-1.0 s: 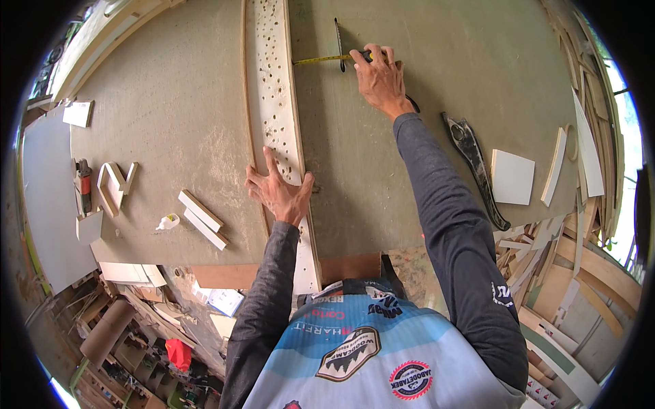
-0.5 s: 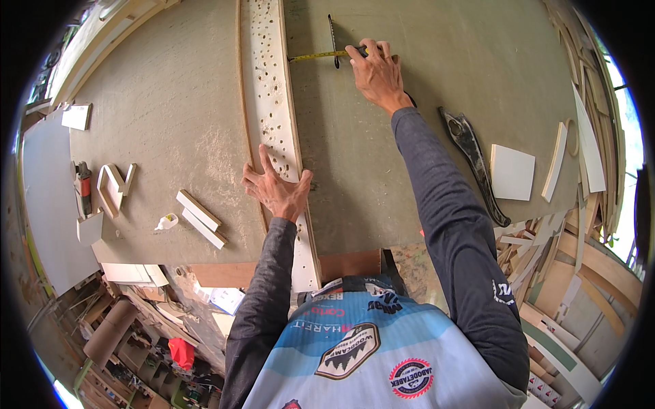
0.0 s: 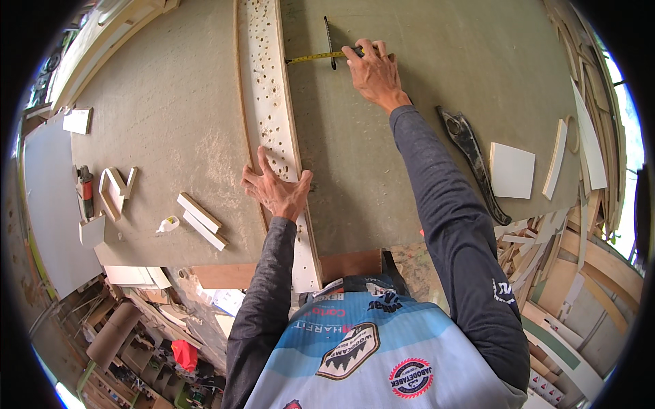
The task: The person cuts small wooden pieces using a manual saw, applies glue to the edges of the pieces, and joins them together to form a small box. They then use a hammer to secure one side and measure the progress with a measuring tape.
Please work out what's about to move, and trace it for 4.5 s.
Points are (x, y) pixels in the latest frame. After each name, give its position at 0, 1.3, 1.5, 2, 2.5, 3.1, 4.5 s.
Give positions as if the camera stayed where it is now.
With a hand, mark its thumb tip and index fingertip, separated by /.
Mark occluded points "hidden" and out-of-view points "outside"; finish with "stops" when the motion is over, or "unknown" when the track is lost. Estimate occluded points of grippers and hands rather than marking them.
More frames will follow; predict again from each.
black and yellow tape measure: (359, 52) (359, 52) (359, 50) (233, 127) (215, 169) stops
claw hammer with red and black handle: hidden hidden hidden (436, 193) (436, 193) (382, 200) (301, 228)
left hand: (303, 176)/(261, 147) (301, 174)/(261, 147) (302, 175)/(261, 147) (307, 173)/(267, 149) (293, 156)/(264, 142) (285, 160)/(255, 141) (287, 160)/(259, 140)
right hand: (351, 64)/(347, 53) (354, 64)/(348, 52) (353, 63)/(347, 51) (241, 141)/(227, 122) (338, 161)/(350, 137) (373, 217)/(387, 203) (308, 240)/(309, 222)

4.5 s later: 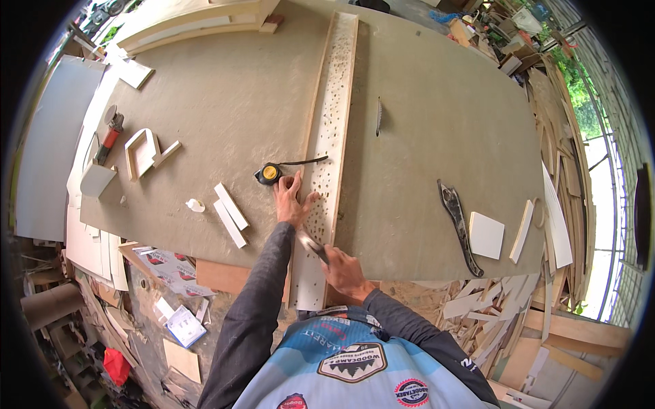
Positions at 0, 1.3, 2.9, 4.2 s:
claw hammer with red and black handle: (318, 251) (345, 120) (348, 44) (269, 144)
left hand: (316, 196)/(298, 172) (317, 195)/(297, 174) (318, 202)/(300, 182) (292, 185)/(280, 172)
right hand: (321, 263)/(327, 246) (329, 128)/(340, 129) (341, 53)/(350, 60) (375, 224)/(380, 216)

